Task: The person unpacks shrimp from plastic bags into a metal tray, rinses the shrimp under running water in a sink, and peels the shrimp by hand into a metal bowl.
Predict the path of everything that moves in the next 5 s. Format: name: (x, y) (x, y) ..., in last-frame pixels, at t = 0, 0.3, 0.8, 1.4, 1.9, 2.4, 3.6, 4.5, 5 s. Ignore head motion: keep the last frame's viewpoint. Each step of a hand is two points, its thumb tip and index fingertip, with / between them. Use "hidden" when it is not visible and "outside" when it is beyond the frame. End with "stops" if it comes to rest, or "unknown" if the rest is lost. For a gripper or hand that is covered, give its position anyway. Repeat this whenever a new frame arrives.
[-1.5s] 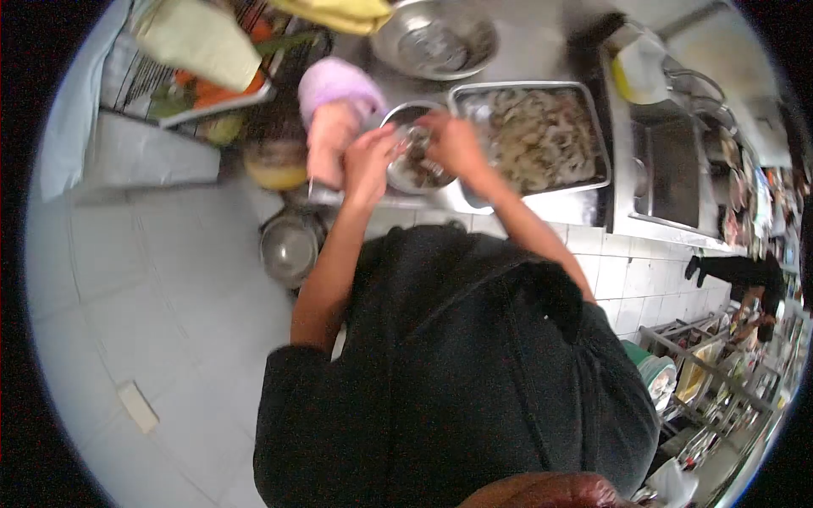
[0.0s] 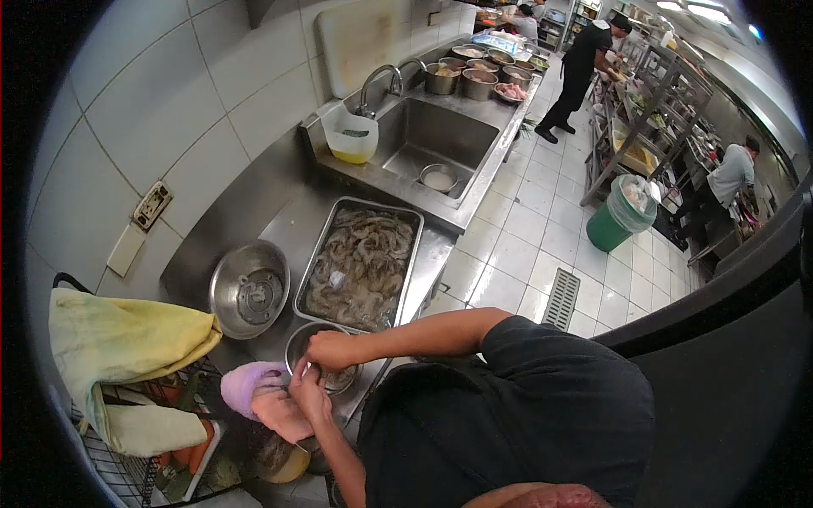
left hand: (311, 367)/(304, 358) (312, 370)/(303, 360) (305, 373)/(300, 365) (298, 360)/(295, 356) (296, 269)/(285, 267) (360, 280)/(345, 275) (312, 372)/(310, 370) (303, 373)/(299, 368) (304, 362)/(300, 358)
right hand: (326, 365)/(321, 360) (320, 366)/(316, 362) (316, 344)/(305, 341) (336, 320)/(330, 316) (383, 276)/(374, 274) (361, 254)/(363, 251) (317, 368)/(310, 367) (306, 367)/(304, 366) (316, 366)/(309, 360)

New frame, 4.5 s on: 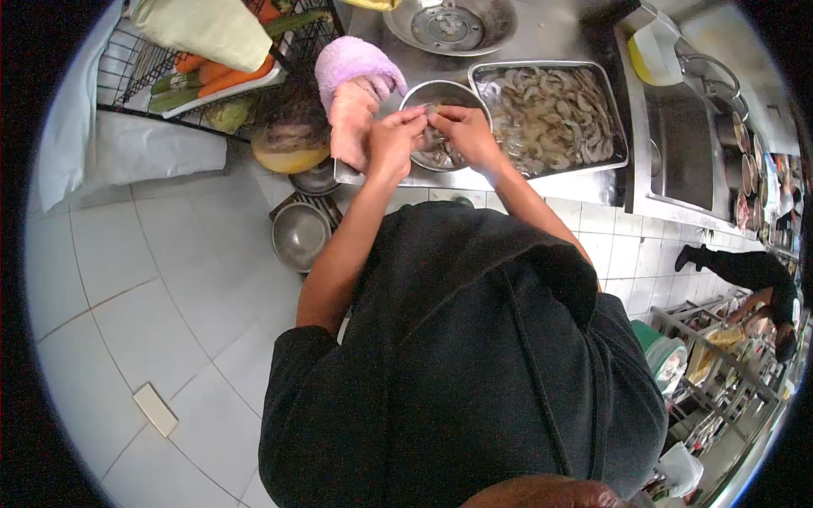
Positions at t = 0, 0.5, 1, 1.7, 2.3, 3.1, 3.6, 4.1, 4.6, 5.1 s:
raw grey shrimp: (431, 112) (437, 120) (435, 110) (445, 111) (446, 104) (450, 116) (456, 120) (446, 117) (434, 119) (459, 105)
left hand: (422, 118)/(422, 110) (434, 112)/(433, 105) (431, 117)/(429, 102) (434, 108)/(437, 107) (446, 109)/(440, 97) (440, 113)/(443, 109) (442, 119)/(448, 115) (426, 122)/(431, 119) (420, 114)/(424, 111) (432, 127)/(428, 121)
right hand: (433, 118)/(429, 115) (438, 127)/(440, 117) (440, 106)/(439, 98) (453, 100)/(450, 96) (461, 96)/(458, 91) (457, 103)/(454, 100) (467, 101)/(462, 99) (484, 92)/(480, 88) (448, 127)/(442, 102) (467, 107)/(466, 100)

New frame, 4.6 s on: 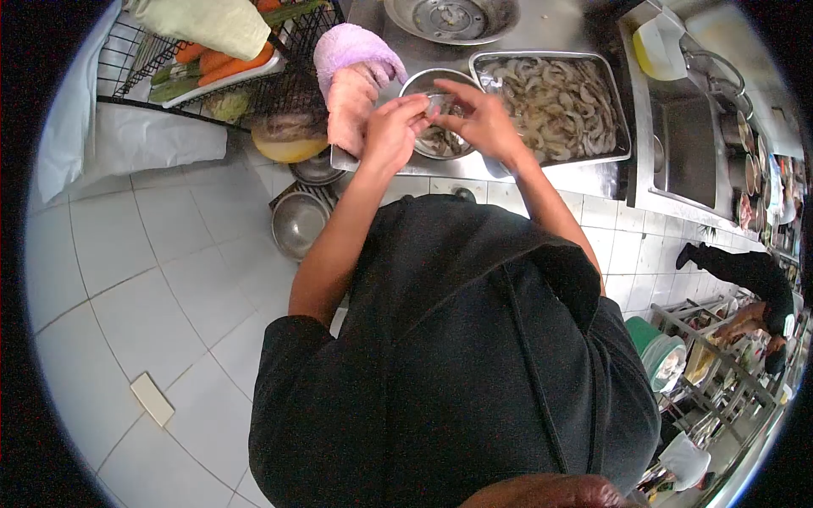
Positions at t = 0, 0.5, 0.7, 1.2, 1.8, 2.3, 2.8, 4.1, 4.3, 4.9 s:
raw grey shrimp: (433, 105) (458, 92) (460, 90) (453, 104) (417, 109) (430, 112) (434, 115) (462, 74) (497, 1) hidden
left hand: (419, 100)/(423, 98) (431, 114)/(427, 109) (437, 117)/(431, 103) (448, 105)/(450, 97) (413, 100)/(414, 97) (427, 115)/(427, 111) (428, 115)/(430, 111) (471, 54)/(466, 49) (516, 18)/(504, 9) (543, 132)/(539, 123)
right hand: (446, 114)/(441, 89) (466, 94)/(466, 87) (470, 94)/(473, 92) (461, 100)/(462, 99) (450, 103)/(447, 91) (434, 118)/(437, 115) (437, 116)/(448, 109) (572, 159)/(573, 152) (597, 161)/(594, 151) (563, 126)/(561, 121)

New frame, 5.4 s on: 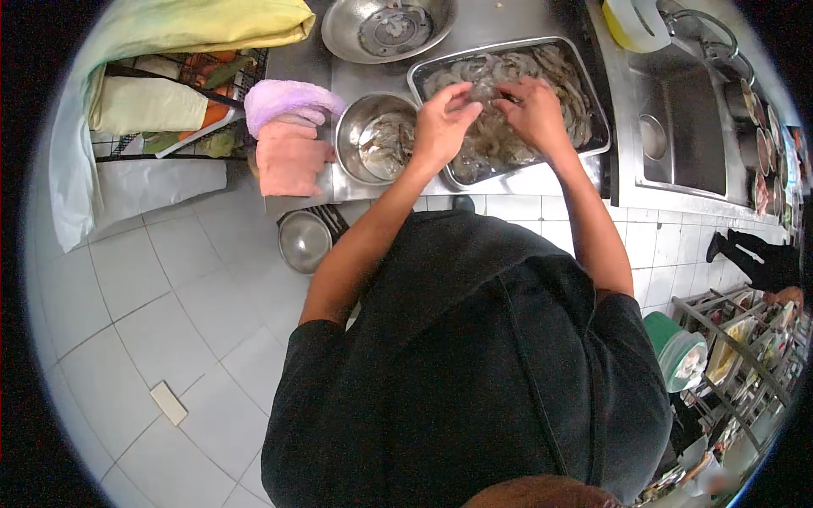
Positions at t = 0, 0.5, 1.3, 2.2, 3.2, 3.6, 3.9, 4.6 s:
raw grey shrimp: (484, 93) (391, 96) (360, 137) (368, 125) (362, 126) (367, 127) stops
left hand: (476, 106)/(470, 89) (385, 105)/(383, 91) (348, 141)/(355, 137) (361, 122)/(367, 116) (357, 128)/(359, 107) (364, 128)/(368, 115) stops
right hand: (500, 104)/(500, 91) (398, 106)/(400, 89) (368, 135)/(360, 128) (372, 129)/(369, 122) (365, 126)/(364, 117) (369, 127)/(371, 120) (379, 117)/(383, 113) (381, 128)/(378, 117)

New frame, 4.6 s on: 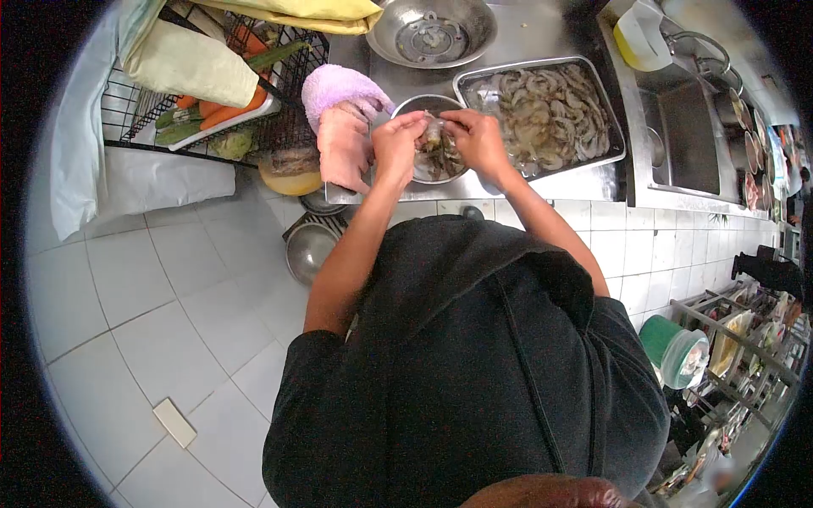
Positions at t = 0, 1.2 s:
left hand: (422, 121)/(423, 115) (430, 136)/(431, 122)
right hand: (448, 124)/(444, 115) (443, 144)/(437, 133)

